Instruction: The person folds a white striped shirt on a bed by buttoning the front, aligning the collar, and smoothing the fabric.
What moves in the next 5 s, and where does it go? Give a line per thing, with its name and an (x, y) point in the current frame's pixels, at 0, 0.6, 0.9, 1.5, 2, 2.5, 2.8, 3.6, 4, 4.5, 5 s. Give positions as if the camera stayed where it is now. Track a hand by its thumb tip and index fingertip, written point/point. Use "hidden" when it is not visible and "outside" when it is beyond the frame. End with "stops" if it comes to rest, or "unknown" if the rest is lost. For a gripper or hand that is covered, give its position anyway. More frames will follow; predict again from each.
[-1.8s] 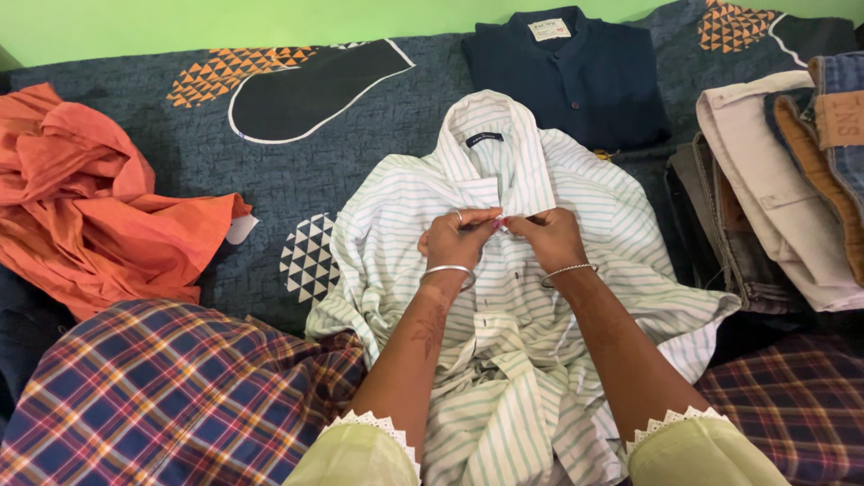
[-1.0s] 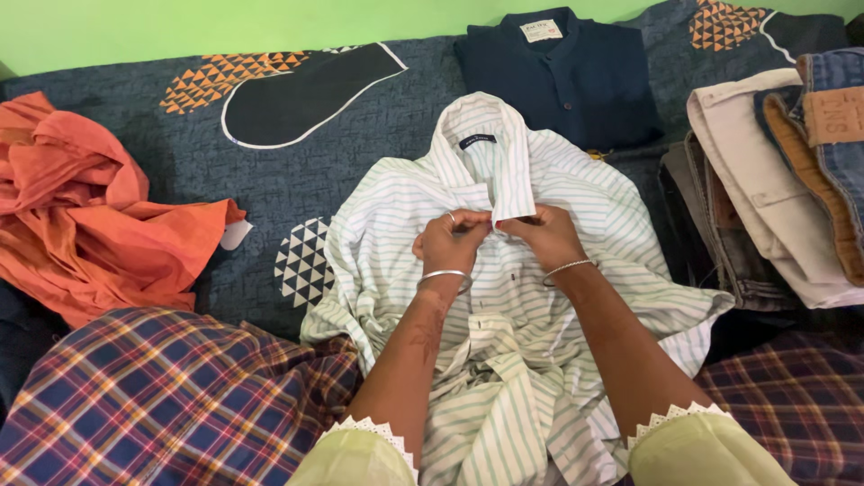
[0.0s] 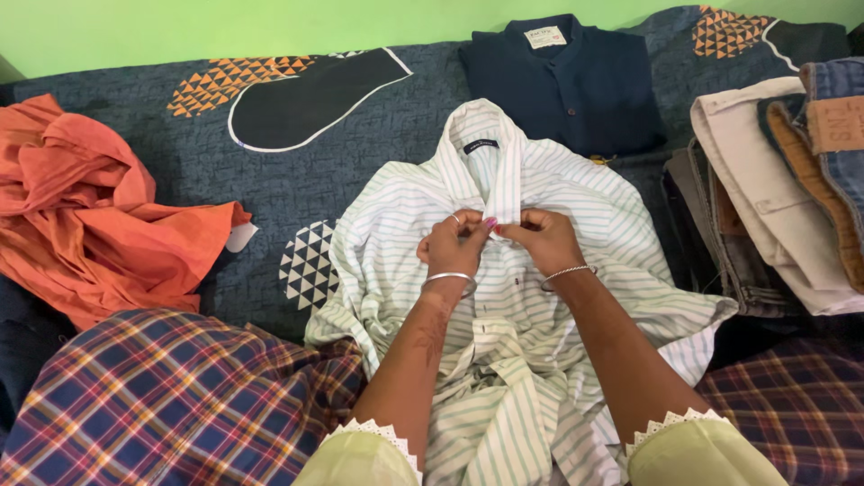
left hand: (494, 224)/(487, 224) (493, 219)/(480, 213) (487, 213)/(474, 211) (507, 293)/(485, 236) (490, 297)/(498, 288) (494, 253)/(489, 248) (490, 251)/(484, 248) (492, 263)/(489, 251) (492, 257)/(490, 249) (491, 260)/(490, 250) (502, 260)/(491, 259)
right hand: (501, 231)/(503, 231) (508, 223)/(510, 231) (507, 220)/(509, 228) (515, 233)/(510, 237) (489, 265)/(511, 261) (511, 256)/(514, 253) (514, 256)/(512, 252) (505, 262)/(506, 255) (510, 264)/(508, 261) (518, 258)/(505, 258) (497, 265)/(503, 265)

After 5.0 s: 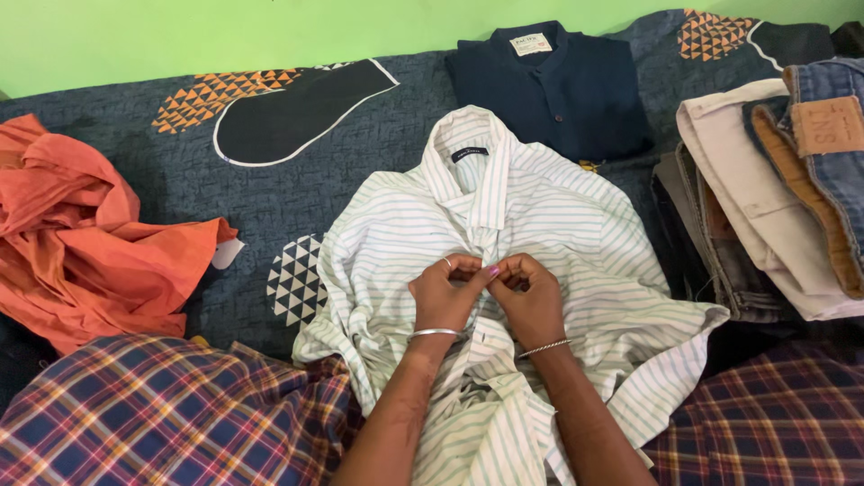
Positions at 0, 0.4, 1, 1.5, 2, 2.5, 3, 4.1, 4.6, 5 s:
white striped shirt: (494, 306) (491, 306) (490, 307) (491, 304) (490, 303) (491, 270) (496, 260) (495, 269) stops
left hand: (492, 270)/(482, 270) (481, 263)/(472, 256) (476, 260)/(462, 257) (478, 262)/(474, 254) (477, 261)/(482, 248) (467, 230)/(480, 200) (479, 245)/(473, 225) (469, 249)/(465, 244) (468, 243)/(473, 233) (467, 252)/(482, 239)
right hand: (488, 275)/(494, 275) (485, 275)/(493, 272) (481, 283)/(488, 276) (490, 267)/(490, 266) (494, 260)/(491, 259) (505, 217)/(497, 210) (507, 188)/(508, 205) (472, 263)/(491, 249) (500, 238)/(500, 240) (495, 246)/(494, 245)

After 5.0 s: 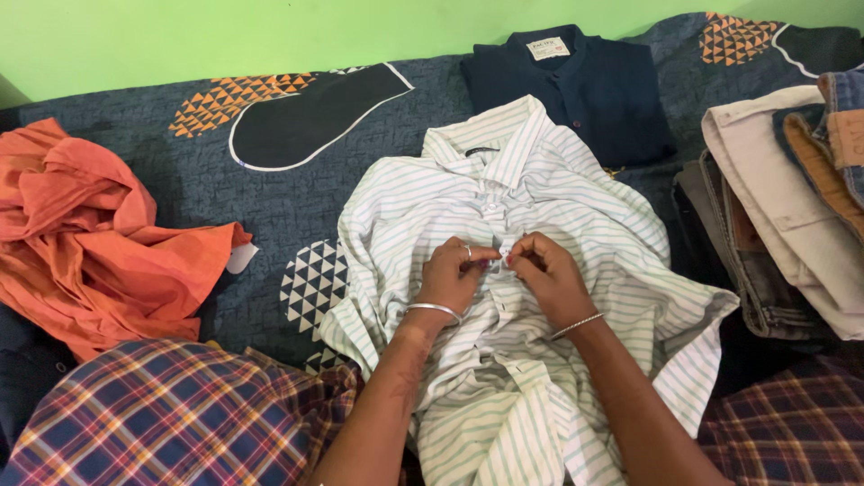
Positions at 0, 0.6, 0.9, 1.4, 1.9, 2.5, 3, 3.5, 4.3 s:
left hand: (482, 267)/(498, 254) (487, 264)/(503, 249) (484, 258)/(501, 247) (495, 263)/(497, 254) (495, 260)/(501, 244) (498, 265)/(504, 248) (494, 263)/(495, 253) stops

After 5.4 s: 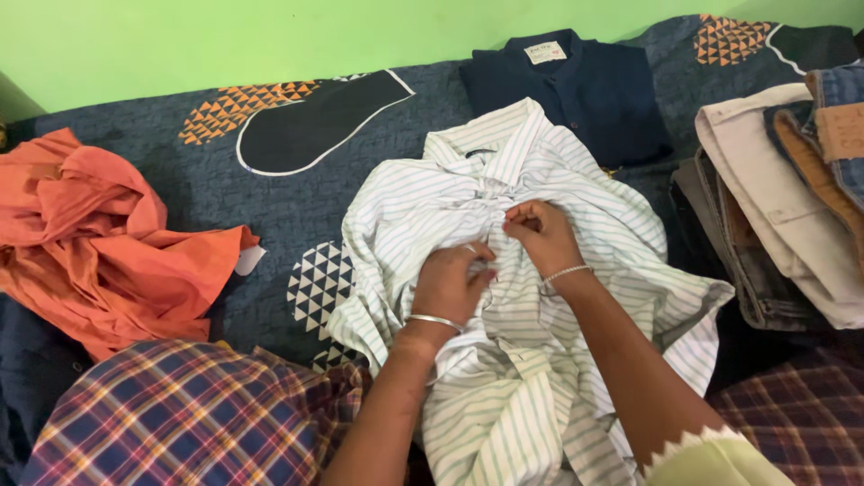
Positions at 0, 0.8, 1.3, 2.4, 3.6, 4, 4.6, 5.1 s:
left hand: (495, 274)/(490, 257) (487, 292)/(490, 272) (500, 281)/(492, 274) (504, 266)/(505, 257) (497, 261)/(497, 252) (498, 261)/(500, 252) (495, 257)/(492, 252) (506, 254)/(500, 250)
right hand: (505, 220)/(508, 215) (492, 292)/(504, 285) (522, 268)/(520, 265) (516, 259)/(519, 263) (516, 263)/(517, 269) (516, 268)/(516, 264) (507, 269)/(510, 266) (528, 256)/(522, 261)

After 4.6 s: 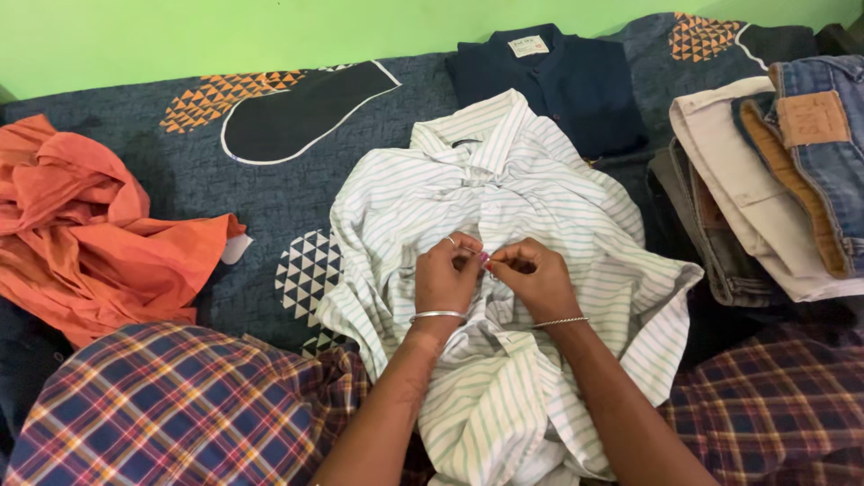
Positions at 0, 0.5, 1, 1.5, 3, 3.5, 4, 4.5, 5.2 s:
left hand: (482, 255)/(479, 250) (492, 252)/(487, 248) (498, 256)/(493, 253) (486, 263)/(478, 250) (481, 256)/(465, 255) (476, 251)/(487, 230) (483, 267)/(496, 224) (475, 278)/(482, 270) (501, 293)/(496, 279)
right hand: (494, 267)/(497, 264) (514, 254)/(508, 259) (517, 254)/(511, 259) (497, 269)/(498, 264) (488, 273)/(494, 265) (513, 249)/(507, 252) (505, 260)/(506, 262) (480, 276)/(506, 283) (532, 251)/(533, 252)

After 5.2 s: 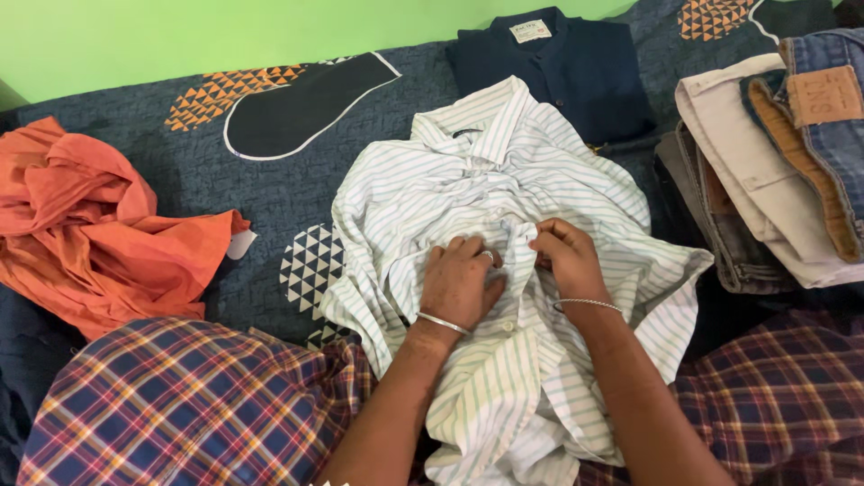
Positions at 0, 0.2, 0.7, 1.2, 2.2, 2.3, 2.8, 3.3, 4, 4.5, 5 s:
left hand: (502, 284)/(497, 269) (506, 276)/(498, 265) (496, 257)/(495, 243) (499, 253)/(493, 242) (491, 257)/(493, 247) (492, 259)/(494, 248) (487, 261)/(489, 251) (489, 263)/(483, 247) (493, 259)/(484, 247) (487, 249)/(476, 236) (510, 240)/(493, 218)
right hand: (534, 240)/(535, 241) (532, 238)/(536, 242) (503, 247)/(506, 248) (500, 250)/(502, 250) (501, 258)/(502, 254) (502, 258)/(503, 256) (503, 262)/(499, 256) (506, 260)/(500, 260) (495, 267)/(499, 263) (502, 253)/(500, 252) (521, 210)/(513, 212)

